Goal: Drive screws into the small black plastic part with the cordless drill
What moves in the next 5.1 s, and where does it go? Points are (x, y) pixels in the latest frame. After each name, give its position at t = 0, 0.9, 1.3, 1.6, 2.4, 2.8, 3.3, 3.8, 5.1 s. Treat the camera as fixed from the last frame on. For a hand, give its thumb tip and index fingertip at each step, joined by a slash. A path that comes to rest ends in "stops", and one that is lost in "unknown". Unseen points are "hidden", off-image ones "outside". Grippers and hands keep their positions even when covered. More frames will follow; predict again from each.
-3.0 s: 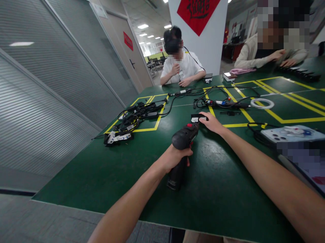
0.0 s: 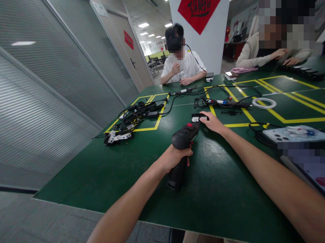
black cordless drill: (182, 145) (184, 144) (188, 138) (187, 137) (187, 139) (185, 139) (184, 138) (185, 139) (191, 148)
left hand: (194, 153)/(192, 148) (195, 153)/(193, 147) (198, 147)/(196, 141) (197, 145)/(195, 139) (198, 147)/(197, 140) (197, 147)/(195, 140) (196, 145)/(195, 139) (197, 146)/(195, 138) (196, 157)/(194, 153)

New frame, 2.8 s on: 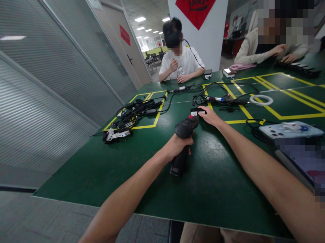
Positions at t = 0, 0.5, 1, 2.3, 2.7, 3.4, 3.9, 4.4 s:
black cordless drill: (184, 136) (183, 135) (183, 136) (190, 145) (200, 164) stops
left hand: (195, 143)/(194, 137) (194, 142)/(193, 136) (195, 142)/(194, 135) (194, 153)/(192, 149) (201, 169)/(200, 154) (199, 137)/(197, 119) (197, 119)/(198, 112) (194, 116)/(192, 108)
right hand: (200, 113)/(197, 108) (199, 113)/(198, 108) (199, 113)/(198, 107) (199, 113)/(198, 107) (205, 105)/(201, 104) (204, 111)/(200, 109) (203, 111)/(199, 110) (200, 98)/(196, 98)

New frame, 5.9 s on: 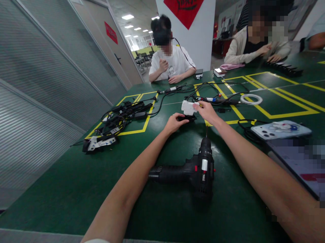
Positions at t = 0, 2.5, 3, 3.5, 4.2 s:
small black plastic part with white hinge plate: (187, 116) hidden (88, 177) (85, 180) (85, 180)
right hand: (194, 105)/(193, 107) (198, 109)/(198, 116) (198, 110)/(198, 116) (196, 119)/(191, 114) (187, 127)/(176, 119)

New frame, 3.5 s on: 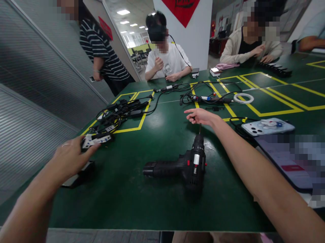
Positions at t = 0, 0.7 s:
right hand: (190, 117)/(185, 112) (181, 124)/(170, 116)

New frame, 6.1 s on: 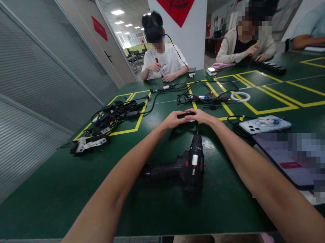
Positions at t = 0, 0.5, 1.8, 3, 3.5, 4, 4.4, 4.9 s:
black cordless drill: (184, 168) (184, 168) (184, 168) (184, 168) (187, 168) (186, 175) (157, 151) (149, 143)
left hand: (189, 121)/(189, 115) (188, 122)/(188, 114) (188, 124)/(187, 118) (183, 136)/(188, 123) (177, 177)/(183, 156) (178, 185)/(182, 163) (164, 165)/(167, 152) (155, 156)/(165, 140)

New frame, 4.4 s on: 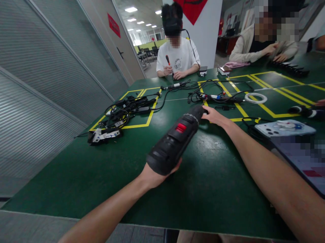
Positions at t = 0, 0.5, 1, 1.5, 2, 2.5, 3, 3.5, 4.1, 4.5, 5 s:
black cordless drill: (172, 146) (163, 137) (159, 134) (169, 137) (173, 136) (173, 136) (177, 136) stops
left hand: (182, 160)/(184, 148) (172, 151)/(181, 136) (170, 141)/(175, 133) (183, 146)/(184, 139) (186, 145)/(187, 139) (187, 144)/(187, 139) stops

